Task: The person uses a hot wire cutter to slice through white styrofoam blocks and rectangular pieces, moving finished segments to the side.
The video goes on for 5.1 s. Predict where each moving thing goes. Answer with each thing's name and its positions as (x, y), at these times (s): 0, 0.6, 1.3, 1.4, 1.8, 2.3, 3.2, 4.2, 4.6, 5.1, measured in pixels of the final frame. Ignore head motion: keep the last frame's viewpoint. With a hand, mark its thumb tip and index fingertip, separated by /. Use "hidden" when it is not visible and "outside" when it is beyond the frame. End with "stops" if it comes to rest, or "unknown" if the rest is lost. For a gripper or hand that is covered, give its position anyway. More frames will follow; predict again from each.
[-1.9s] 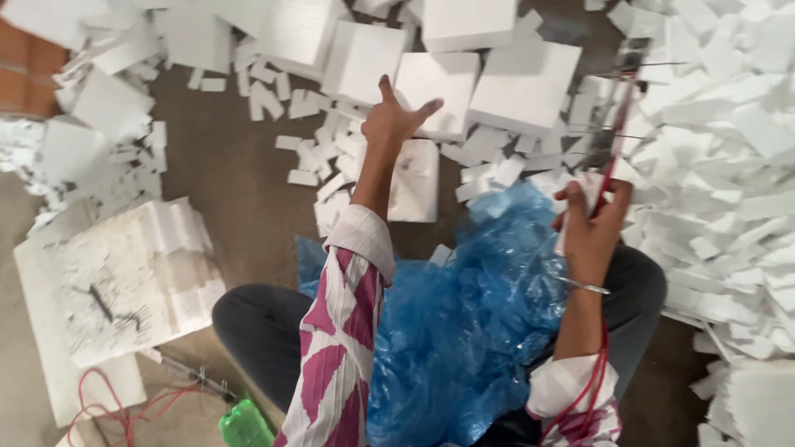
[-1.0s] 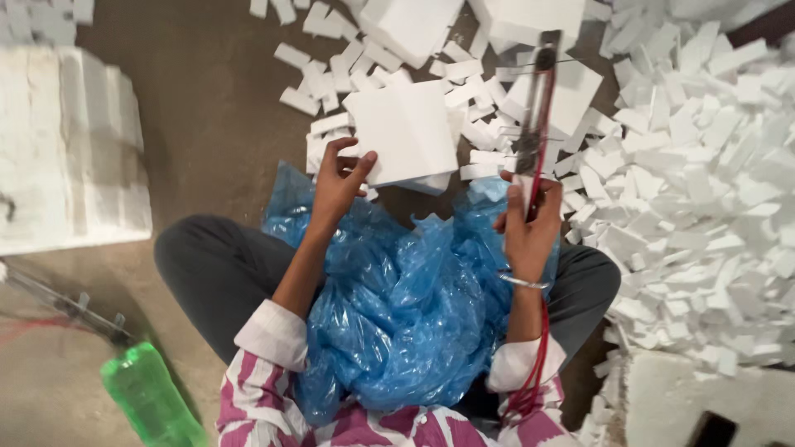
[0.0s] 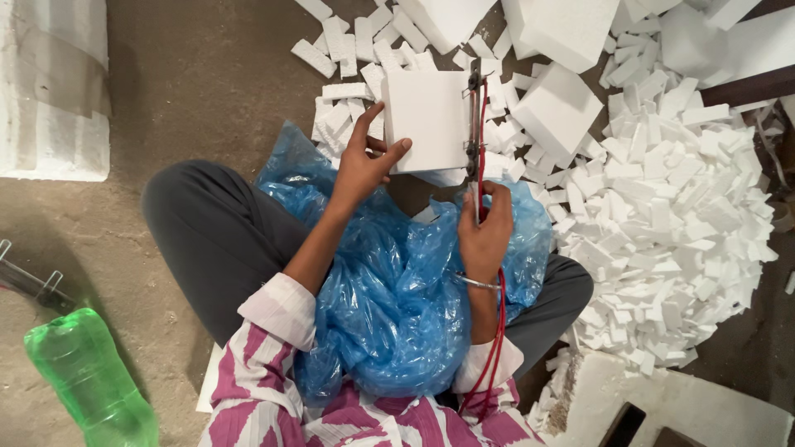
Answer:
hot wire cutter with red cable: (477, 137) (463, 141) (435, 141) (433, 142) (422, 144) (495, 130) (558, 148) (465, 145) (447, 147) (429, 148)
left hand: (407, 145)/(379, 104) (401, 153)/(383, 116) (404, 153)/(382, 117) (405, 153)/(383, 117) (407, 154)/(385, 117) (398, 145)/(385, 113) (400, 149)/(358, 110) (393, 151)/(375, 115) stops
right hand: (469, 192)/(479, 187) (454, 195)/(466, 191) (428, 195)/(443, 194) (426, 195)/(441, 196) (422, 202)/(435, 193) (466, 202)/(482, 198) (529, 199)/(547, 198) (467, 200)/(478, 190) (446, 200)/(459, 190) (431, 203)/(443, 194)

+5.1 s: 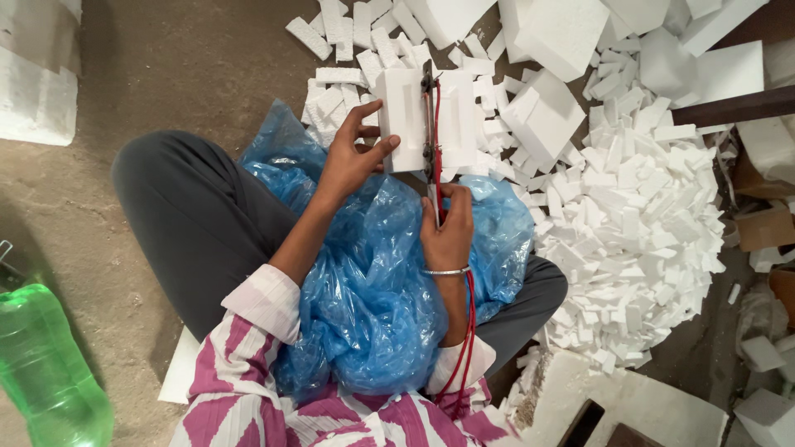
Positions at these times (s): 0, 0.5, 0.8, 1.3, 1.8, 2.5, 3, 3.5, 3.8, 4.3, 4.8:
hot wire cutter with red cable: (431, 142) (417, 139) (492, 127) (609, 203) (620, 203) (617, 214) (529, 172) (514, 173) (513, 166) (495, 161) (479, 164)
square white styrofoam block: (448, 15) (448, 15) (448, 15) (448, 15) (448, 15) (497, 107) (469, 143) (465, 143) (463, 143) stops
left hand: (396, 138)/(379, 103) (398, 139)/(379, 102) (393, 131)/(376, 92) outside outside (440, 117)/(433, 123) (431, 158)/(407, 176) (435, 164)/(408, 127) (435, 165)/(408, 126) (433, 165)/(408, 127) (429, 169)/(413, 130)
right hand: (427, 197)/(440, 189) (415, 198)/(426, 190) (461, 197)/(473, 195) (558, 219)/(569, 222) (572, 221)/(576, 224) (570, 234)/(573, 235) (511, 224)/(522, 221) (500, 225)/(509, 220) (499, 219)/(507, 214) (486, 214)/(495, 208) (469, 216)/(477, 210)

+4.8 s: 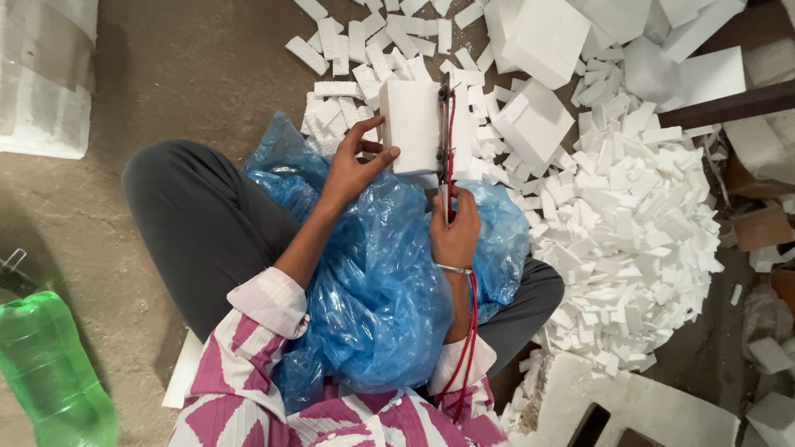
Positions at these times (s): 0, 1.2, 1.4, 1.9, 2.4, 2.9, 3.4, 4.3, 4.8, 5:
hot wire cutter with red cable: (446, 147) (471, 131) (565, 145) (564, 172) (538, 147) (481, 140) (469, 143) (432, 145) (444, 142) (545, 134)
square white styrofoam block: (422, 127) (425, 121) (422, 100) (429, 124) (431, 123) (429, 127) (427, 125) (432, 126) (429, 124) (423, 123)
left hand: (397, 152)/(383, 117) (395, 143)/(379, 114) (377, 102)/(373, 73) (403, 85)/(392, 59) (425, 161)/(379, 112) (414, 157)/(386, 115) (410, 158)/(385, 117) (411, 158)/(388, 116) (410, 157)/(386, 117) (393, 136)/(383, 103)
right hand: (439, 196)/(447, 191) (450, 193)/(459, 186) (520, 195)/(528, 195) (529, 208)/(538, 210) (513, 199)/(521, 199) (474, 191)/(483, 185) (463, 192)/(474, 186) (427, 196)/(440, 189) (429, 195)/(439, 189) (507, 188)/(517, 187)

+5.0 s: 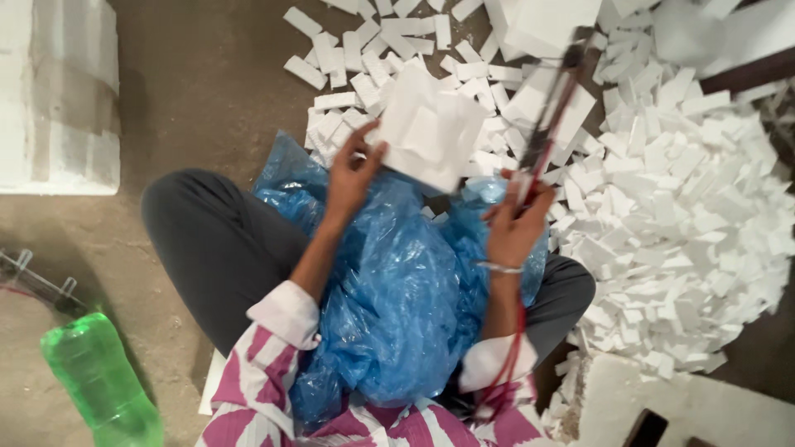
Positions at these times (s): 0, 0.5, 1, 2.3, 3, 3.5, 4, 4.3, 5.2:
hot wire cutter with red cable: (547, 124) (654, 190) (658, 180) hidden hidden (583, 177) (573, 165) (577, 162) (612, 177)
thick white styrofoam block: (549, 109) (549, 109) (565, 96) (430, 133) (465, 148) (489, 141) (496, 151) (500, 158) (486, 155)
left hand: (390, 150)/(377, 119) (387, 104)/(387, 76) (552, 112)/(578, 68) (423, 181)/(410, 148) (433, 190)/(427, 149) (463, 189)/(461, 161) (465, 192)/(466, 161) (473, 202)/(470, 171) (473, 206)/(464, 168)
right hand: (513, 186)/(524, 183) (631, 201)/(639, 207) (635, 190)/(639, 200) unknown

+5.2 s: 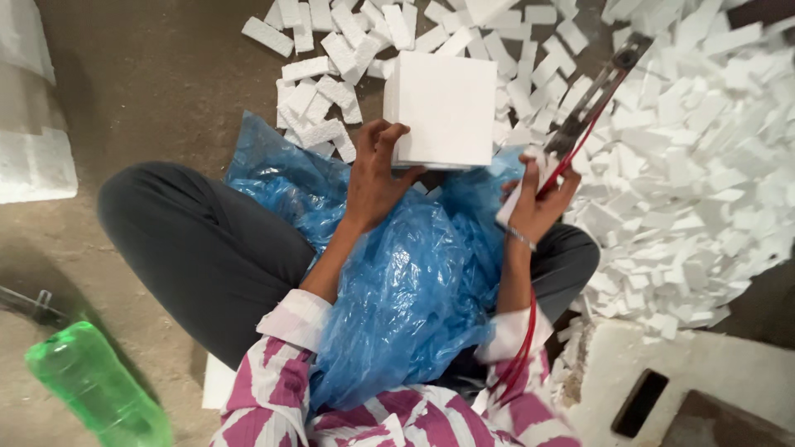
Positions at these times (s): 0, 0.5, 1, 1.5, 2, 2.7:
hot wire cutter with red cable: (580, 124) (503, 138) (487, 140) (475, 139) (448, 134) (438, 133)
right hand: (531, 164)/(550, 163) (487, 205)/(500, 196) (476, 198)/(490, 190) (461, 194)/(474, 189) (439, 193)/(452, 185) (427, 191)/(440, 178)

